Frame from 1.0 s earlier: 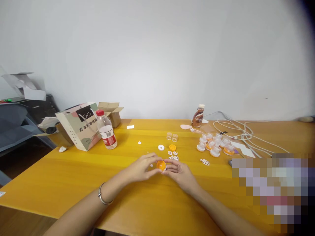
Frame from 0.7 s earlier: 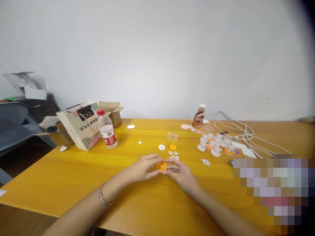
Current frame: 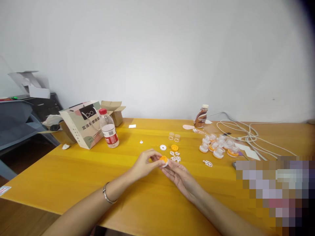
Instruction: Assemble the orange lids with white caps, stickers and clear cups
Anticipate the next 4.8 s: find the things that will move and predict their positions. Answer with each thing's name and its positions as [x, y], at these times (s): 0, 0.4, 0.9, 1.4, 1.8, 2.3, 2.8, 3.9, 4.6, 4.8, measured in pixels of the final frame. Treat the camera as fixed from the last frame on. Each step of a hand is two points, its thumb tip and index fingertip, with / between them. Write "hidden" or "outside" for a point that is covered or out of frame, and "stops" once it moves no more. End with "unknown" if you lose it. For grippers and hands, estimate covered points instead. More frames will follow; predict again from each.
orange lid with white cap: [164, 161] [164, 162] [165, 176] [165, 179] stops
white patterned sticker: [174, 159] [174, 159] [174, 159] [173, 158] [168, 158] [164, 158] [167, 162] [180, 153] [172, 156] [169, 159]
white patterned sticker: [178, 159] [178, 159] [178, 159] [178, 159] [175, 159] [172, 160] [169, 166] [180, 153] [172, 158] [169, 159]
white patterned sticker: hidden hidden [183, 178] [183, 178] [183, 178] [183, 178] [183, 178] [184, 179] [161, 155] [162, 156]
left hand: [165, 162]/[163, 159] [166, 167]/[167, 159] [165, 182]/[168, 174] [175, 164]/[175, 159] [168, 160]/[167, 162] [165, 159]/[169, 156] [169, 165]/[171, 160] [187, 185]/[188, 180] [163, 159]/[163, 154] [163, 158]/[165, 152]
right hand: [169, 162]/[164, 159] [169, 162]/[164, 160] [181, 152]/[182, 152] [176, 160]/[176, 158] [174, 160]/[175, 160] [172, 161]/[172, 161] [171, 162]/[169, 165] [180, 153]/[184, 154] [173, 159]/[175, 155] [171, 162]/[171, 157]

